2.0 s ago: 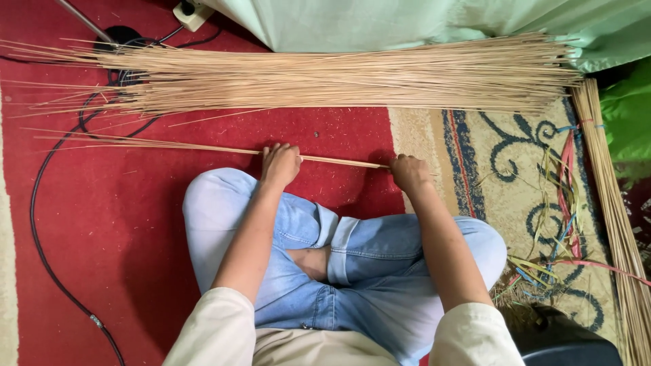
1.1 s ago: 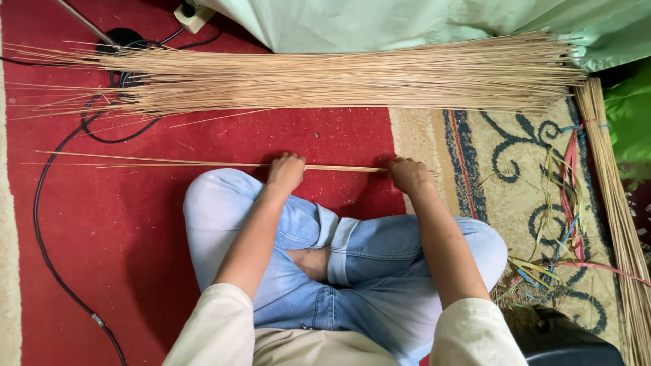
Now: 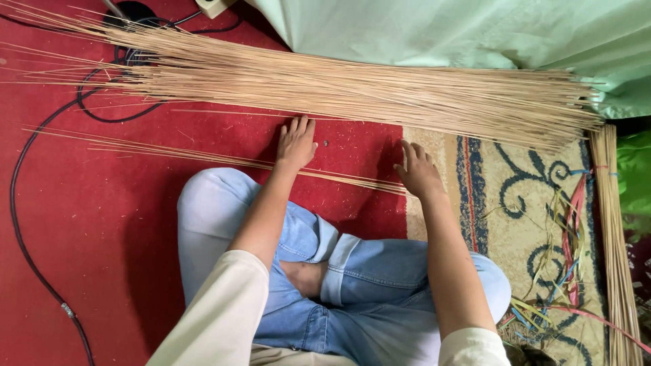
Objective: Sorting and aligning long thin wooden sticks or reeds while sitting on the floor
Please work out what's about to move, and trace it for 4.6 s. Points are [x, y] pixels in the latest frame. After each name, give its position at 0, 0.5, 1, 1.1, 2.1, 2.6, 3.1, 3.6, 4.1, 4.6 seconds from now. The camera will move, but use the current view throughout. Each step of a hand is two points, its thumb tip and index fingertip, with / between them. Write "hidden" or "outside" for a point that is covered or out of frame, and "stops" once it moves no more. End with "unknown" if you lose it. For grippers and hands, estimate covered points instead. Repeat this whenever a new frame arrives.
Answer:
small bunch of thin reeds: [244, 163] [244, 163] [244, 163] [244, 163] [244, 163] [244, 163] [244, 163] [244, 163] [244, 163] [261, 164]
single thin reed: hidden [356, 141] [356, 138] [367, 130] [236, 227] [237, 249] [237, 248] [240, 238] [260, 159] hidden
left hand: [315, 144]/[312, 122] [312, 141]/[309, 132] [300, 127]/[296, 121] [302, 122]/[297, 114] [281, 224]/[273, 226] [288, 251]/[276, 252] [287, 243]/[277, 244] [288, 236]/[277, 237] [314, 175]/[305, 168] [308, 178]/[312, 165]
right hand: [395, 167]/[403, 143] [394, 167]/[402, 138] [406, 155]/[409, 151] [407, 143]/[410, 144] [402, 246]/[398, 241] [386, 263]/[382, 261] [385, 260]/[387, 258] [389, 253]/[391, 253] [407, 192]/[412, 187] [398, 194]/[399, 185]

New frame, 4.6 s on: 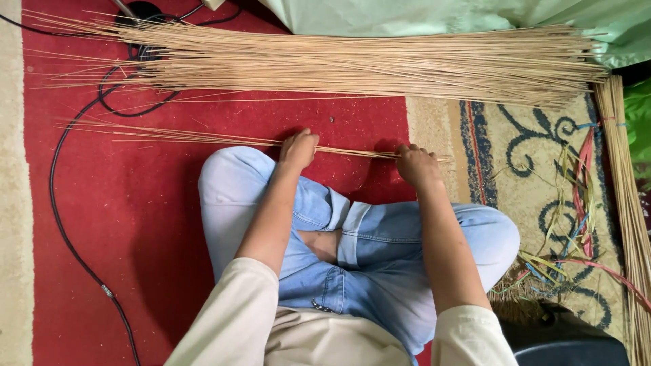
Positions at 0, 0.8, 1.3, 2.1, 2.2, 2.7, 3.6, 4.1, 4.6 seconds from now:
small bunch of thin reeds: [264, 142] [266, 144] [267, 145] [265, 144] [265, 144] [263, 144] [257, 144] [252, 143] [238, 126]
left hand: [311, 152]/[313, 140] [314, 144]/[313, 147] [313, 148]/[313, 148] [315, 149]/[313, 147] [316, 149]/[313, 147] [318, 154]/[316, 143] [311, 158]/[315, 146] [312, 158]/[315, 149] [273, 136]/[274, 136]
right hand: [401, 161]/[401, 152] [402, 160]/[395, 154] [401, 161]/[394, 154] [400, 160]/[395, 156] [400, 159]/[394, 155] [400, 161]/[396, 155] [401, 167]/[401, 156] [402, 165]/[401, 159] [412, 151]/[414, 150]

